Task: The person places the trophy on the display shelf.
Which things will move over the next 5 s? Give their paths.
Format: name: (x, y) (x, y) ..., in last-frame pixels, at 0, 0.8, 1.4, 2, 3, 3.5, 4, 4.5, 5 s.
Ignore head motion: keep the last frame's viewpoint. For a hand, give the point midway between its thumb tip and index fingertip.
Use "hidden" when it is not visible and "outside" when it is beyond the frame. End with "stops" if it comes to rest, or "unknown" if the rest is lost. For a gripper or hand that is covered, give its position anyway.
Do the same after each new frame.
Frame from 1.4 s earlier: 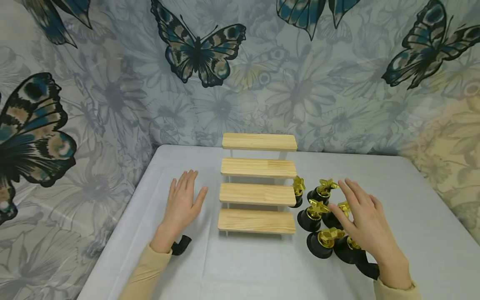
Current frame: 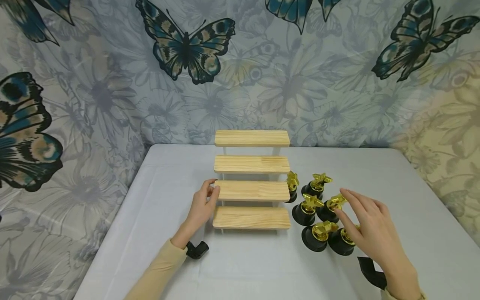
gold star trophy with black base: (319, 235) (319, 235) (318, 235) (317, 235) (315, 208) (304, 176) (289, 151) (266, 136) (242, 130)
right hand: (345, 202) (331, 230) (330, 229) (329, 229) (335, 205) (325, 170) (309, 143) (284, 125) (255, 118)

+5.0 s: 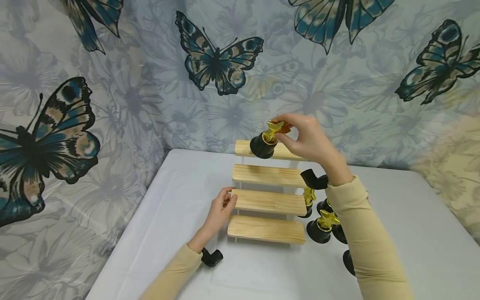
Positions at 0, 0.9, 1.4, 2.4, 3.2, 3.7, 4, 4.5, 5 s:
gold star trophy with black base: (268, 140) (255, 138) (251, 135) stops
right hand: (280, 130) (265, 126) (259, 121) (253, 118) (283, 122) (326, 148) (344, 170) (370, 214) (384, 242)

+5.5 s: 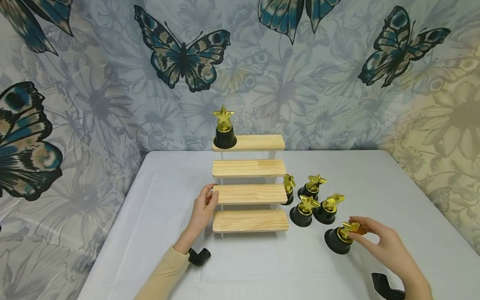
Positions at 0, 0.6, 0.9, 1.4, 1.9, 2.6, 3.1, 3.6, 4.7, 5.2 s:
gold star trophy with black base: (343, 238) (343, 238) (340, 236) (337, 228) (328, 212) (308, 173) (287, 149) (268, 136) (250, 130) (251, 130)
right hand: (356, 228) (356, 229) (353, 227) (351, 220) (343, 203) (327, 161) (305, 135) (279, 121) (257, 114) (256, 113)

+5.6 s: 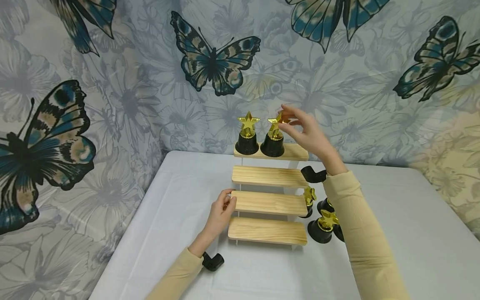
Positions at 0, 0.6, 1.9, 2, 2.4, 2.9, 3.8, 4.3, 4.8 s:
gold star trophy with black base: (324, 227) (324, 227) (324, 227) (324, 227) (324, 227) (324, 227) (334, 204) (336, 180) (323, 159)
right hand: (288, 117) (323, 136) (338, 213) (337, 215) (336, 218) (336, 219) (352, 194) (356, 166) (343, 144)

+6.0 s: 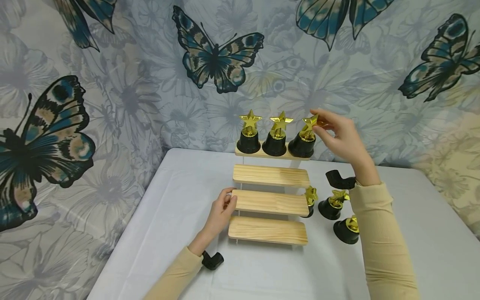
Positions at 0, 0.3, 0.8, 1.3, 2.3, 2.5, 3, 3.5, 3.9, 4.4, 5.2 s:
gold star trophy with black base: (350, 228) (350, 228) (350, 228) (350, 228) (350, 228) (350, 228) (350, 228) (353, 228) (353, 229) (356, 230) (344, 204)
right hand: (319, 119) (316, 120) (313, 118) (315, 118) (348, 169) (359, 182) (371, 209) (365, 219) (366, 220) (369, 219) (362, 192)

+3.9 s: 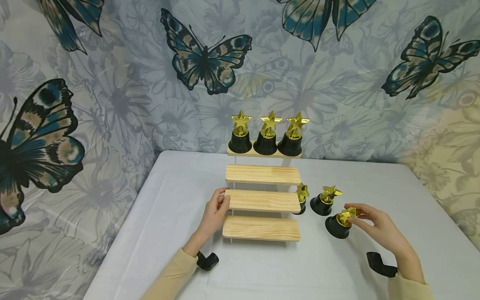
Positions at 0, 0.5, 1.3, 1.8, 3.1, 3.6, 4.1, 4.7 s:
gold star trophy with black base: (342, 223) (345, 224) (332, 199) (302, 179) (244, 164) (238, 163) stops
right hand: (354, 214) (357, 212) (349, 187) (317, 167) (252, 151) (247, 149) stops

